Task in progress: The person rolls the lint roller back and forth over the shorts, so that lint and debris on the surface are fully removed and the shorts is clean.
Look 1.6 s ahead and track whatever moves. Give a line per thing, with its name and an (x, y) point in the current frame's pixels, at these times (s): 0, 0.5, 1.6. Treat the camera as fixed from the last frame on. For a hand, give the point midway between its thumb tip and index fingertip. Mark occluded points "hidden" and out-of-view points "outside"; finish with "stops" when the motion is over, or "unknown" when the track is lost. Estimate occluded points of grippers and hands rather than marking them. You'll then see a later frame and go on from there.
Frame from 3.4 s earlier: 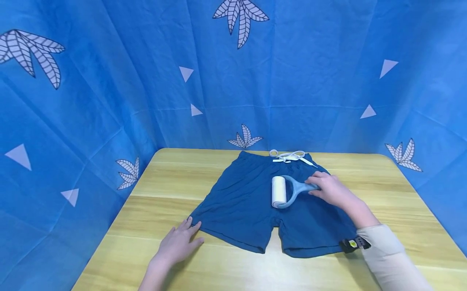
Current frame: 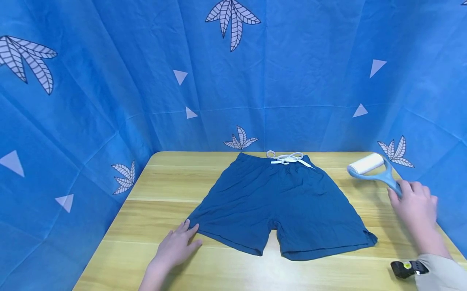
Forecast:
right hand: (394, 186) (383, 180) (379, 185)

